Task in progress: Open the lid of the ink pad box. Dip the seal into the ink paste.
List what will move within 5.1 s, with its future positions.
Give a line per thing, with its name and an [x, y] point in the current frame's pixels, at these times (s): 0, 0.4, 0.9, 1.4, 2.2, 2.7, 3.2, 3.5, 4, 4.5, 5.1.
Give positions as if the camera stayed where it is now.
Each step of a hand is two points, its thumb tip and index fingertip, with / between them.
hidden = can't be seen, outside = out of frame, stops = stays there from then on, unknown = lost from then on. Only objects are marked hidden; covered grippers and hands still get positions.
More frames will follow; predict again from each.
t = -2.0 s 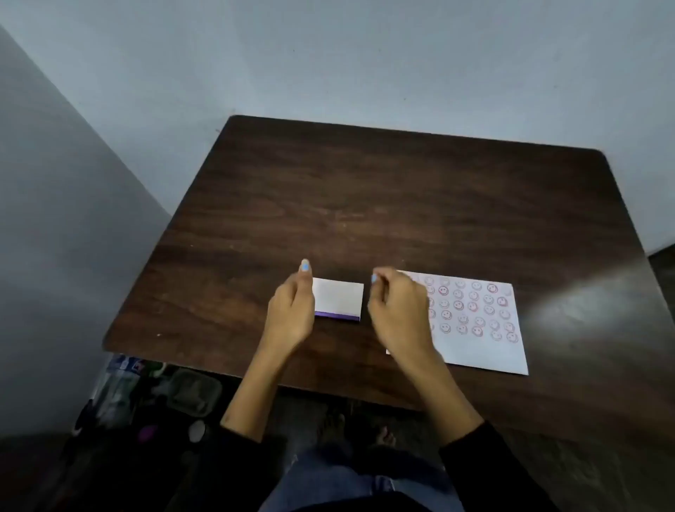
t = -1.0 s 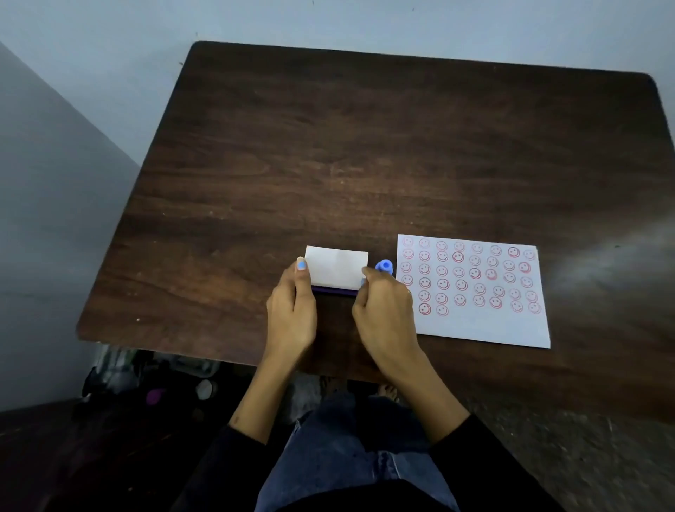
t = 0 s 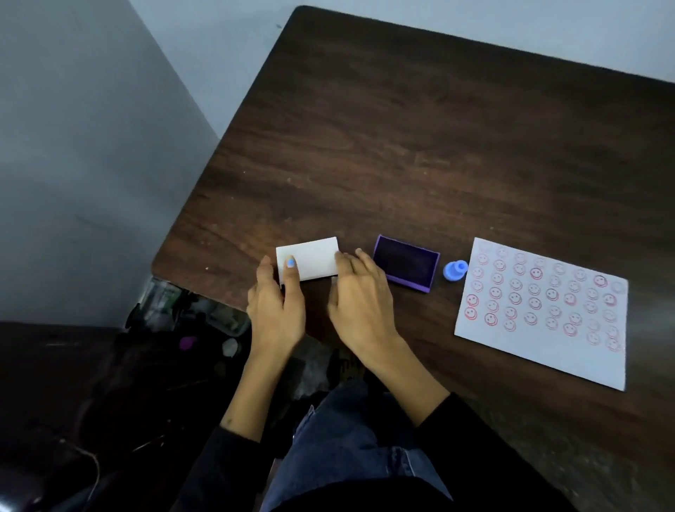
small blue stamp: [457, 269] [457, 269] [453, 272] [454, 273] [506, 253] [469, 256] [402, 256] [393, 261] stops
round blue stamp cap: [451, 273] [447, 275] [441, 277] [442, 280] [453, 319] stops
left hand: [288, 260]/[270, 253] [397, 279]/[381, 248] [447, 291]/[437, 260] [449, 284]/[444, 269] [470, 324]/[436, 265] [395, 293]/[383, 226] [391, 284]/[383, 225] [387, 281]/[388, 226] [388, 281]/[389, 231] [386, 281]/[387, 231] [384, 278]/[388, 232]
right hand: [335, 282]/[339, 247] [445, 266]/[471, 236] [450, 273]/[451, 264] [448, 273]/[457, 266] [515, 254]/[507, 239] [481, 250]/[466, 245] [408, 261]/[405, 238] [401, 264]/[395, 243] [393, 264]/[399, 248] stops

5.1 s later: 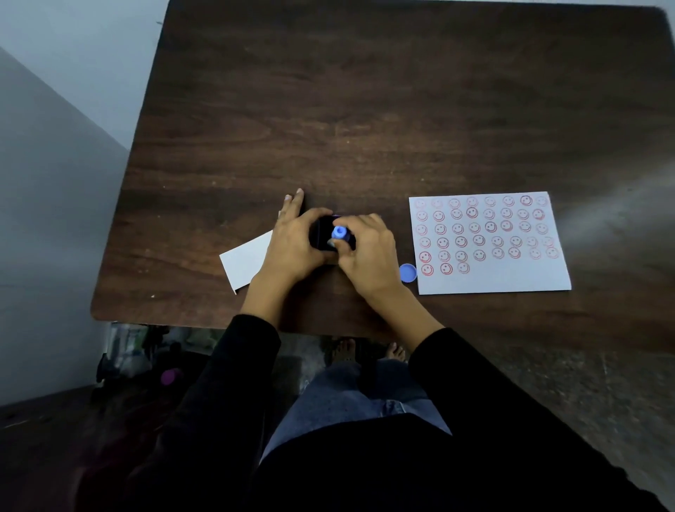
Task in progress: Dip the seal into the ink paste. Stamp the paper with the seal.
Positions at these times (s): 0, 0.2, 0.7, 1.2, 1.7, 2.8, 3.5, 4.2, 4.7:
small blue stamp: [340, 233] [344, 230] [488, 243] [500, 229] [508, 251] [490, 255] [481, 258] stops
left hand: [335, 254]/[328, 208] [343, 257]/[318, 196] [421, 279]/[415, 265] [434, 278]/[424, 217] [429, 274]/[422, 211] stops
right hand: [338, 240]/[338, 224] [339, 236]/[342, 218] [479, 238]/[494, 232] [490, 224]/[508, 220] [512, 249]/[517, 241] [486, 255]/[499, 245] [474, 259]/[487, 250] stops

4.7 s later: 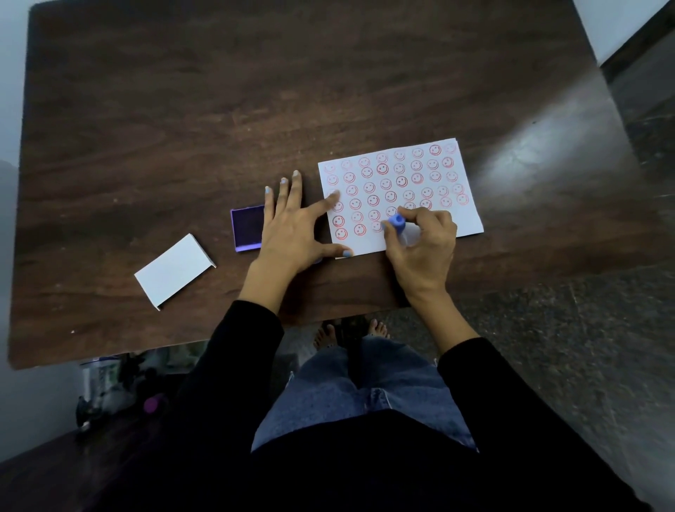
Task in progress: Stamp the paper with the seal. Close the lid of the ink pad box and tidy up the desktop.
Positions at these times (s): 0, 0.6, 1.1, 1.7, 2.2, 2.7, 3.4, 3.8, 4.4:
small blue stamp: [397, 222] [479, 172] [477, 158] [305, 188] [289, 206] [288, 209] [317, 200] [345, 196] [316, 205]
round blue stamp cap: hidden [315, 255] [315, 255] [287, 217] [279, 215] [279, 217] [313, 209] [340, 203] [315, 214]
left hand: [349, 248]/[334, 186] [350, 240]/[326, 182] [318, 265]/[309, 235] [295, 218]/[282, 202] [285, 217]/[273, 196] [284, 221]/[276, 203] [260, 226]/[251, 201] [251, 224]/[248, 205] [230, 228]/[216, 206]
right hand: [387, 224]/[402, 218] [475, 163]/[485, 170] [472, 147]/[479, 156] [302, 187]/[307, 178] [283, 203]/[289, 192] [282, 209]/[288, 199] [313, 206]/[314, 192] [339, 200]/[345, 186] [314, 214]/[312, 188]

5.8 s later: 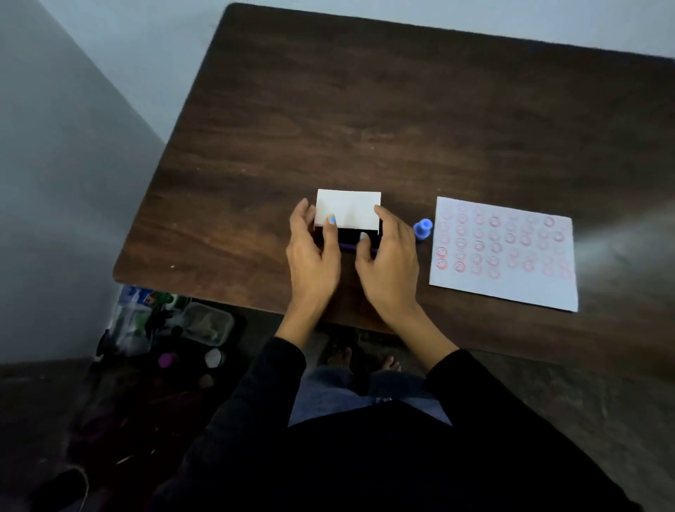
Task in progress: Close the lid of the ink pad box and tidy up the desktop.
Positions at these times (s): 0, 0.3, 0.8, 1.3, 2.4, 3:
white ink pad lid: [348, 209] [370, 224] [364, 231] stops
left hand: [330, 218]/[305, 200] [341, 229]/[319, 203] [334, 240]/[304, 209] [341, 240]/[327, 216] [350, 246]/[335, 214] [377, 243]/[355, 193]
right hand: [365, 235]/[378, 207] [390, 248]/[402, 222] [384, 254]/[392, 234] [380, 255]/[390, 237] [466, 250]/[490, 232] [466, 240]/[497, 216]

